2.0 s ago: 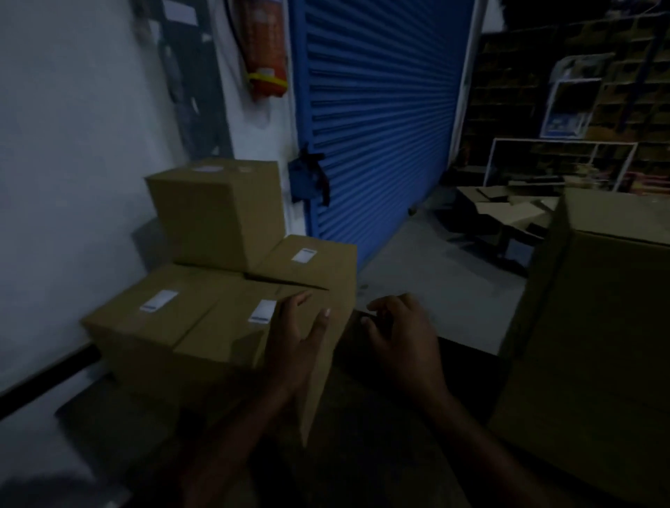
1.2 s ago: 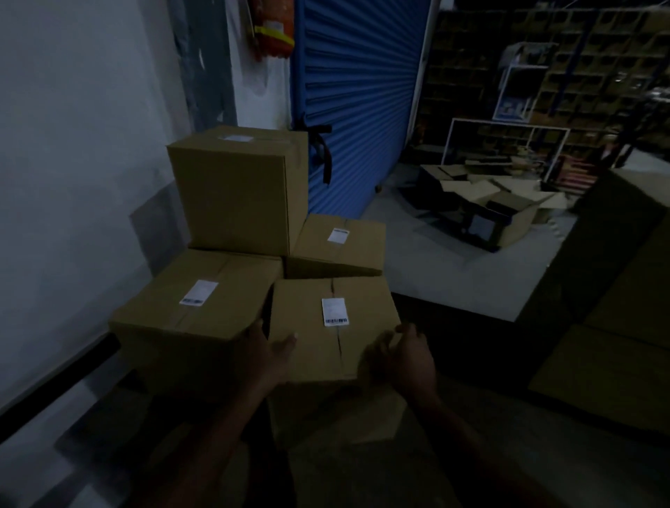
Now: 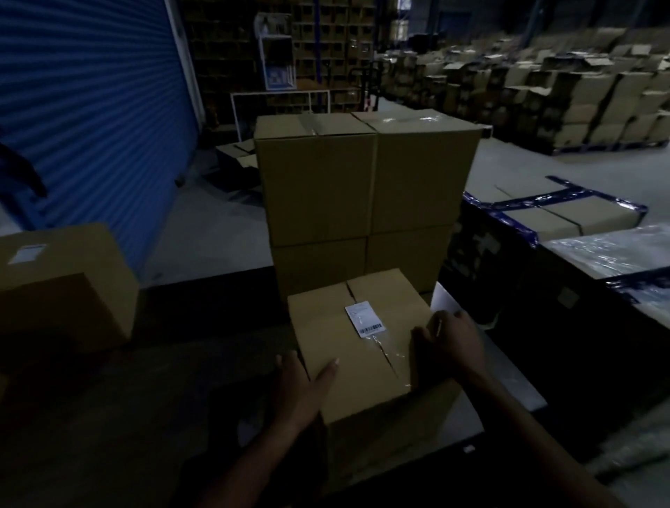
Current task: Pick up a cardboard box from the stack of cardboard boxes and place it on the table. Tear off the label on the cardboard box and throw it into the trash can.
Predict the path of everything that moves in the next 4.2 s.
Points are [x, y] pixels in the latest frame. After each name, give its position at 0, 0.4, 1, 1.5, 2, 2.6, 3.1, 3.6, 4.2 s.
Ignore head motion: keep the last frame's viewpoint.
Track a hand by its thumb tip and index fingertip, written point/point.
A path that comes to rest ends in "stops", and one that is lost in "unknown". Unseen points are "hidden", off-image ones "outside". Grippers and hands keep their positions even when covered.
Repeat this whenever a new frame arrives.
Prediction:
small brown cardboard box: [372, 367] [400, 361] [422, 342] [423, 334] [422, 335] [420, 334] stops
white barcode label: [364, 319] [396, 317] [421, 318] [418, 313] [416, 314] [411, 312] [407, 308] stops
left hand: [338, 358]/[307, 357] [351, 339]/[326, 334] [406, 317]/[368, 282] [417, 321]/[381, 271] [416, 320]/[379, 270] [415, 322]/[378, 270] [419, 319]/[377, 270] stops
right hand: [415, 325]/[430, 333] [420, 343]/[423, 338] [456, 331]/[454, 316] [437, 337]/[439, 328] [435, 333]/[440, 318] [428, 324]/[430, 311] [413, 318]/[418, 312] [412, 313]/[411, 302] [405, 311]/[407, 297]

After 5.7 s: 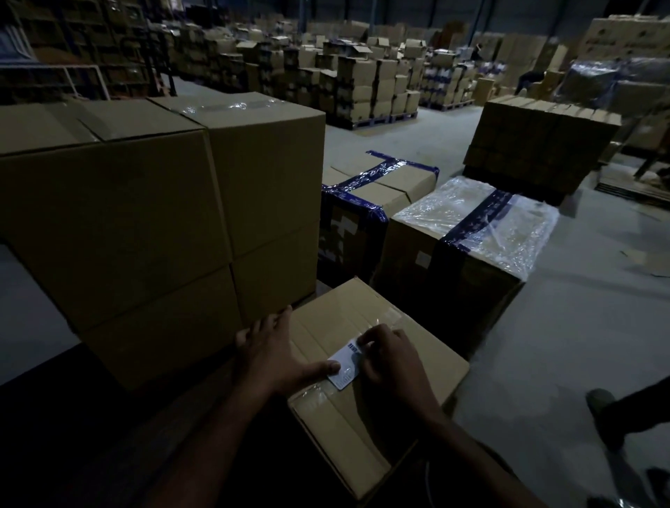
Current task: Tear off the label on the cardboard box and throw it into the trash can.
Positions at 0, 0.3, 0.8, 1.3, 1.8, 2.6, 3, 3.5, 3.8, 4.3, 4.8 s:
small brown cardboard box: [364, 385] [363, 385] [364, 384] [364, 384] [363, 385] [353, 370] stops
left hand: [340, 364]/[286, 303] [340, 362]/[286, 302] [340, 362]/[287, 302] [339, 363]/[286, 302] [341, 362]/[287, 302] [321, 350]/[263, 318] [313, 350]/[254, 305] [349, 362]/[290, 306] [348, 361]/[292, 308] [348, 362]/[294, 309] [322, 354]/[287, 312]
right hand: [359, 360]/[360, 345] [359, 362]/[363, 344] [374, 356]/[374, 346] [373, 358]/[373, 348] [376, 368]/[375, 355] [371, 358]/[376, 341] [365, 352]/[371, 326] [365, 362]/[369, 337] [363, 359]/[366, 337] [359, 359]/[367, 338] [375, 382]/[379, 367]

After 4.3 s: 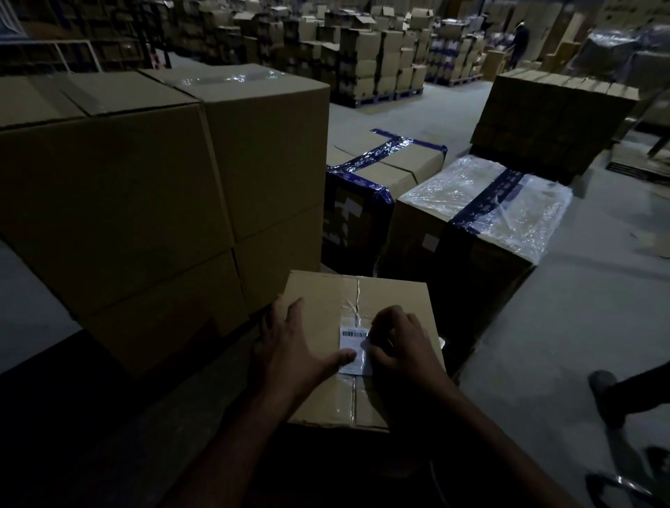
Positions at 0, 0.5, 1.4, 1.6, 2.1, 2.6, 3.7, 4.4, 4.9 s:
small brown cardboard box: [359, 357] [355, 356] [350, 372] [349, 372] [348, 371] [350, 371] [343, 378] stops
left hand: [356, 350]/[299, 295] [329, 341]/[292, 298] [349, 339]/[299, 282] [356, 343]/[307, 284] [353, 345]/[307, 290] [353, 347]/[291, 282] [355, 360]/[286, 300] [355, 362]/[285, 303] [355, 361]/[290, 305]
right hand: [367, 346]/[375, 325] [383, 369]/[387, 354] [360, 348]/[364, 337] [361, 354]/[368, 338] [368, 358]/[378, 340] [370, 375]/[380, 354] [381, 359]/[395, 350] [369, 355]/[385, 347] [361, 340]/[365, 333]

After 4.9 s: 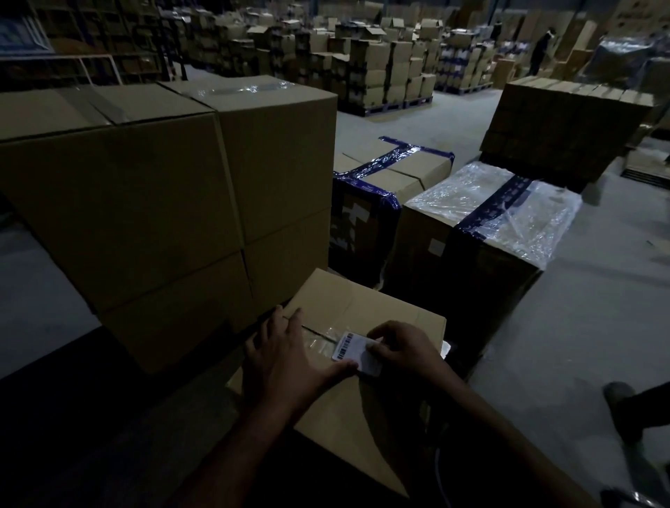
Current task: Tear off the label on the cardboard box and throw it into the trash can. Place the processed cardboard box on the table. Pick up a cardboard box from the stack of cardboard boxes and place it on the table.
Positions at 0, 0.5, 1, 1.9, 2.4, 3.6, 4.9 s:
small brown cardboard box: [348, 377] [341, 375] [342, 375] [358, 379] [358, 379] [310, 421] outside
white barcode label: [358, 353] [360, 339] [411, 353] [554, 484] hidden hidden hidden
left hand: [358, 357]/[296, 303] [297, 323]/[300, 303] [320, 330]/[318, 310] [537, 474]/[528, 459] [521, 444]/[508, 429] [299, 497]/[225, 497] outside
right hand: [365, 339]/[369, 332] [372, 325]/[371, 337] [427, 342]/[427, 355] [565, 485]/[559, 492] [542, 475]/[556, 486] [380, 395]/[380, 370] [71, 436]/[33, 391]

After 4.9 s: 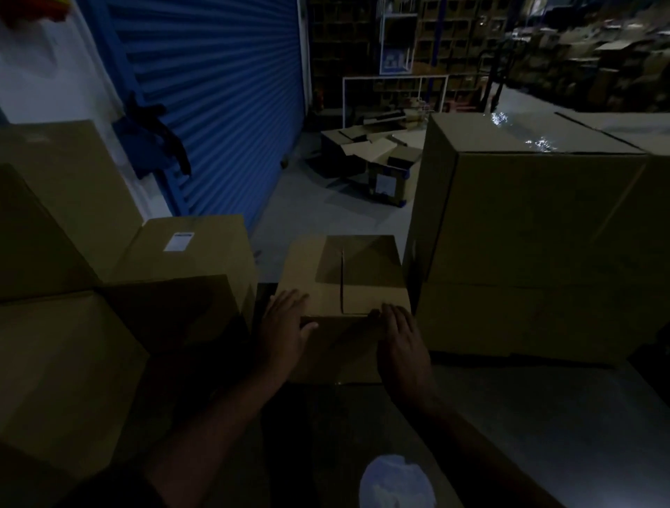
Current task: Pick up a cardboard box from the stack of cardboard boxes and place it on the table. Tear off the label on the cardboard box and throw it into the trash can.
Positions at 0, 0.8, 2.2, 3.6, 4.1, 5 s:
small brown cardboard box: [343, 304] [358, 275] [356, 285] stops
small brown cardboard box: [186, 278] [186, 278] [215, 285] [479, 481] [616, 489] [658, 507]
left hand: [314, 325]/[305, 298] [321, 285]/[307, 260] [138, 281]/[116, 291] outside/[398, 459] outside/[545, 475] [646, 416]/[613, 372]
right hand: [388, 352]/[386, 311] [371, 331]/[374, 294] [215, 288]/[220, 279] outside outside outside

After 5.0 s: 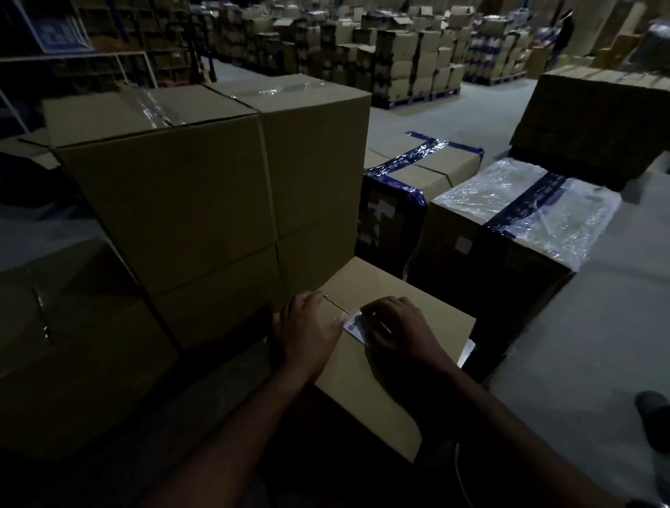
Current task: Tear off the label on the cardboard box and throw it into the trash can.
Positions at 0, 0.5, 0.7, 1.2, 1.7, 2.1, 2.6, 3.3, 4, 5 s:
left hand: [342, 311]/[320, 291] [339, 313]/[324, 294] [340, 314]/[325, 295] [346, 315]/[323, 297] [347, 313]/[323, 296] [356, 316]/[323, 297] [355, 316]/[323, 296] [356, 316]/[323, 298] [340, 313]/[317, 299] [365, 329]/[312, 288]
right hand: [364, 323]/[362, 314] [367, 325]/[366, 311] [366, 330]/[364, 314] [372, 326]/[374, 315] [373, 325]/[379, 312] [374, 325]/[381, 313] [381, 331]/[386, 320] [388, 335]/[395, 324] [398, 354]/[399, 346] [400, 334]/[410, 320]

